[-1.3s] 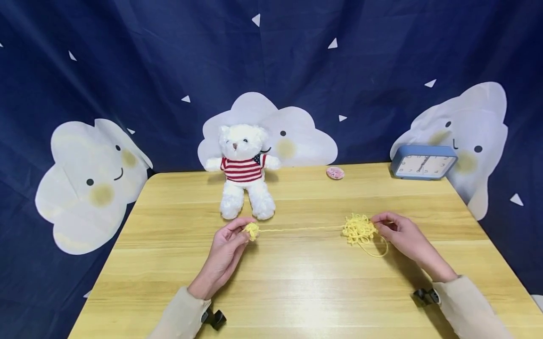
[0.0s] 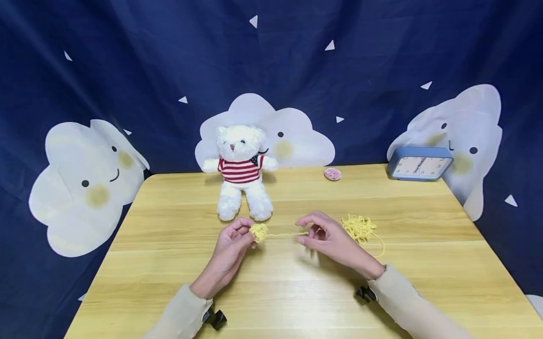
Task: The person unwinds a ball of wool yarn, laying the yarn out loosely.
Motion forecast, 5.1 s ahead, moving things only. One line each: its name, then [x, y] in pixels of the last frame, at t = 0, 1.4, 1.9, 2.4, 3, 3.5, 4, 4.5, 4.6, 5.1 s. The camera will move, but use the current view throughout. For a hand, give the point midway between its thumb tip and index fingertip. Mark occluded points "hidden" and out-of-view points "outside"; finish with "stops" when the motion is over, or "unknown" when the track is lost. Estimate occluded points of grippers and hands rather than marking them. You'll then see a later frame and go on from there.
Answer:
yellow wool yarn: [259, 233] [247, 232] [240, 231] [241, 227] [244, 230] [246, 229] [249, 229] stops
left hand: [255, 233] [246, 227] [238, 226] [234, 223] [238, 224] [243, 226] [246, 228] stops
right hand: [296, 236] [357, 225] [383, 221] [387, 227] [373, 221] [311, 229] [300, 239] [330, 223] [337, 220] [364, 203]

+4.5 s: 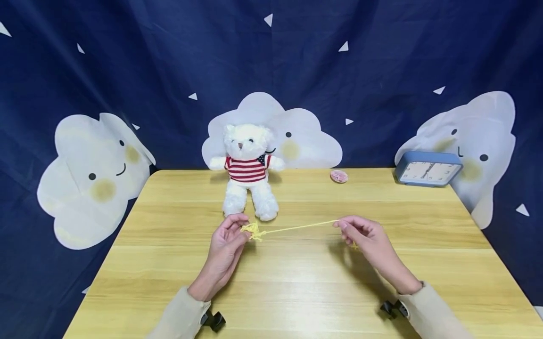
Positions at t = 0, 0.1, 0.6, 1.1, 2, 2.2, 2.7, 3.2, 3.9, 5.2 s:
yellow wool yarn: [254, 231] [254, 231] [255, 233] [248, 228] [249, 221] [250, 221] [250, 222] [246, 221] stops
left hand: [248, 228] [248, 229] [250, 230] [242, 227] [243, 219] [243, 219] [242, 222] [240, 222] [230, 223] [235, 220]
right hand: [337, 225] [344, 222] [372, 207] [401, 203] [383, 226] [371, 218] [303, 231] [309, 242] [352, 233] [370, 229]

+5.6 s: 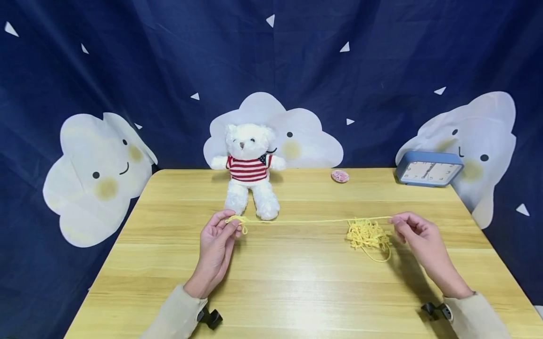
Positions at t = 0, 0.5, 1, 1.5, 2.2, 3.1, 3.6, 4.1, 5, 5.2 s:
yellow wool yarn: [241, 221] [246, 225] [250, 225] [255, 224] [270, 225] [243, 228] [240, 229] [243, 231] [251, 230] [252, 229]
right hand: [392, 223] [403, 227] [381, 222] [318, 234] [357, 230] [410, 210] [425, 209] [394, 226] [295, 235] [288, 242]

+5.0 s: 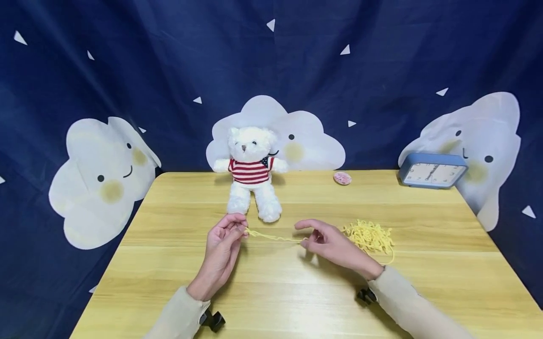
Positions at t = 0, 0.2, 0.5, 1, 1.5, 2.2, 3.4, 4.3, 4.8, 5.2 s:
yellow wool yarn: [253, 233] [254, 232] [251, 231] [248, 227] [242, 229] [243, 224] [259, 229] [268, 231] [272, 230] [272, 229]
left hand: [243, 223] [244, 222] [241, 221] [239, 222] [233, 223] [237, 222] [253, 229] [261, 228] [266, 230] [266, 229]
right hand: [297, 237] [290, 245] [303, 248] [326, 243] [348, 239] [382, 232] [392, 232] [367, 226] [313, 241] [326, 246]

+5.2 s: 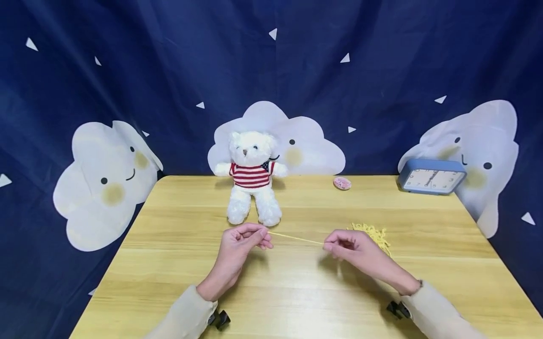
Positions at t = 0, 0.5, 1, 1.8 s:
yellow wool yarn: [271, 233] [297, 243] [304, 232] [319, 243]
left hand: [266, 232] [290, 246] [299, 235] [309, 245]
right hand: [325, 251] [359, 241] [369, 237] [368, 243]

